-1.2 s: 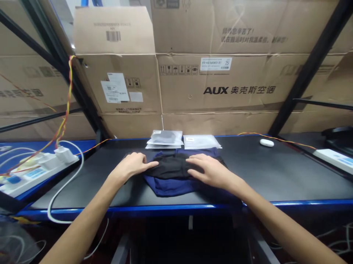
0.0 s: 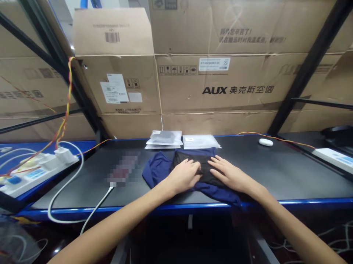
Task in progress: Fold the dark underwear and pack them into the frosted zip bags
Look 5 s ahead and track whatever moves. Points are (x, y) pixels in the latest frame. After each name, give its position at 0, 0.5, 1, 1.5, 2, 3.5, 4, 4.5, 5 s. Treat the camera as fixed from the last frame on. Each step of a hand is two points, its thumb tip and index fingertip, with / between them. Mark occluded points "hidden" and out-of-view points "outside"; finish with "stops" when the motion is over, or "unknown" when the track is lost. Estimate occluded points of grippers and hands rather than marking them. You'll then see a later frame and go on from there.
black underwear: (200, 166) (196, 167) (197, 167) (215, 166) (211, 167) (210, 169) (210, 170) (208, 170) (217, 171)
frosted zip bag: (201, 141) (201, 141) (201, 141) (201, 141) (201, 141) (201, 144) (197, 150) stops
left hand: (202, 176)/(201, 172) (180, 163)/(168, 169) (181, 163)/(179, 161) (219, 181)/(223, 170) (185, 173)/(187, 160) (189, 159)/(193, 154) (187, 159)/(189, 162) (185, 158)/(185, 158) (187, 158)/(187, 156)
right hand: (211, 171)/(207, 162) (215, 176)/(210, 163) (220, 173)/(213, 161) (233, 174)/(227, 166) (213, 167)/(208, 155) (215, 184)/(205, 162) (214, 180)/(205, 165) (212, 174)/(204, 168) (221, 169)/(213, 163)

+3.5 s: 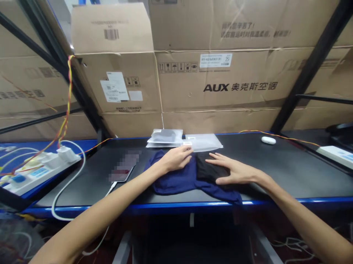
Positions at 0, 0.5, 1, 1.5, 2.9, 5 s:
black underwear: (212, 167) (211, 169) (209, 169) (219, 169) (197, 163) hidden
frosted zip bag: (202, 142) (199, 148) stops
left hand: (190, 158)/(194, 153) (189, 158)/(190, 160) (186, 156)/(186, 157) (188, 157)/(188, 155) (186, 159)/(193, 156) (184, 161)/(191, 154)
right hand: (217, 183)/(206, 161) (215, 178)/(206, 163) (214, 172)/(205, 167) (222, 168)/(214, 162) (199, 165)/(192, 157) unknown

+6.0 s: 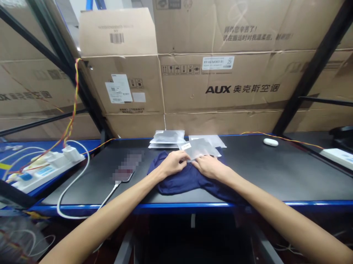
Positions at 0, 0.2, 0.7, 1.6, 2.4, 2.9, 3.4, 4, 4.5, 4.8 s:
frosted zip bag: (200, 148) (200, 149) (199, 149) (201, 150) (194, 149) (202, 151) (200, 151) (187, 139) (171, 133) (170, 133)
left hand: (184, 162)/(191, 162) (184, 160)/(190, 159) (183, 159)/(193, 154) (201, 157)/(200, 156) (214, 160)/(212, 159) (187, 159)/(187, 160) (188, 160)/(194, 151) (181, 145)/(188, 138) (172, 141)/(173, 132) (176, 146)/(179, 137)
right hand: (192, 162)/(192, 159) (197, 167)/(192, 161) (221, 161)/(213, 157) (220, 157)/(217, 159) (219, 159)/(217, 160) (223, 158)/(221, 162) unknown

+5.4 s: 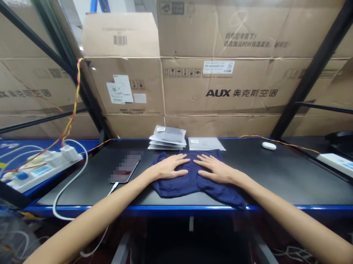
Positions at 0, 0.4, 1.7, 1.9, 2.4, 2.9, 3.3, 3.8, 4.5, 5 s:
navy blue underwear: (194, 176) (194, 176) (195, 174) (195, 177) (195, 175) (194, 174) (193, 170) (194, 169) (192, 170) (187, 168)
frosted zip bag: (170, 134) (170, 134) (170, 134) (170, 134) (170, 134) (170, 134) (170, 134) (170, 134) (187, 144) (170, 134)
left hand: (187, 173)/(191, 160) (186, 165)/(187, 157) (180, 153)/(182, 152) (177, 159)/(180, 158) (177, 163)/(180, 162) (161, 192)/(166, 181) (166, 168)/(165, 170) (166, 163)/(167, 161) (185, 150)/(189, 147) (165, 139)/(168, 133)

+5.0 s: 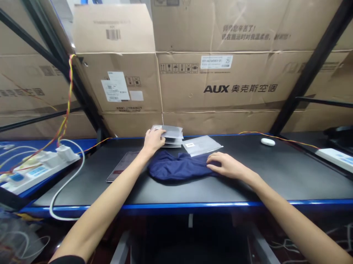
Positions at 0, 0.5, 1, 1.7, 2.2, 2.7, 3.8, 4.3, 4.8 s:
navy blue underwear: (185, 166) (184, 167) (185, 168) (201, 170) (194, 170) (195, 168) (208, 175) (205, 175) (199, 175)
frosted zip bag: (168, 132) (175, 142) (175, 142) (175, 142) (175, 142) (186, 139) (196, 144) stops
left hand: (163, 137)/(166, 131) (165, 154)/(162, 155) (161, 166)/(157, 166) (201, 167)/(201, 168) (176, 148)/(172, 158) (187, 149)/(182, 158) (202, 169)/(208, 156) (199, 176)/(203, 171) (183, 169)/(184, 160)
right hand: (208, 166)/(207, 166) (205, 168)/(202, 165) (206, 173)/(201, 167) (208, 171)/(200, 169) (201, 181)/(192, 170) (203, 183)/(194, 172) (218, 171)/(211, 162) (216, 167)/(209, 158) (205, 185)/(196, 170)

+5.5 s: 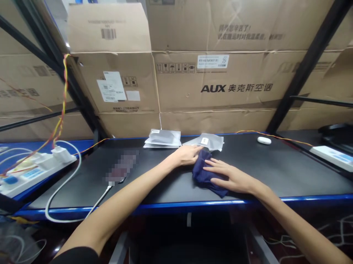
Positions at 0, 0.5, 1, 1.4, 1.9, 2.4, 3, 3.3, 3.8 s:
navy blue underwear: (208, 173) (208, 171) (208, 170) (207, 169) (199, 168) (182, 179) (178, 160) (181, 164) hidden
frosted zip bag: (210, 142) (199, 143) stops
frosted zip bag: (191, 146) (179, 158) (172, 161) (172, 160) (168, 160) (171, 157) stops
left hand: (200, 157)/(205, 150) (184, 172)/(181, 169) (164, 174)/(167, 176) (167, 171)/(171, 169) (169, 173)/(174, 166) (166, 176)/(178, 165) (169, 172)/(170, 172) (167, 171)/(167, 171) (168, 173)/(169, 174)
right hand: (213, 182)/(203, 169) (211, 180)/(204, 167) (215, 189)/(205, 169) (217, 181)/(207, 172) (209, 178)/(200, 171) (193, 186)/(175, 176) (179, 163)/(179, 160) (180, 176)/(177, 164) unknown

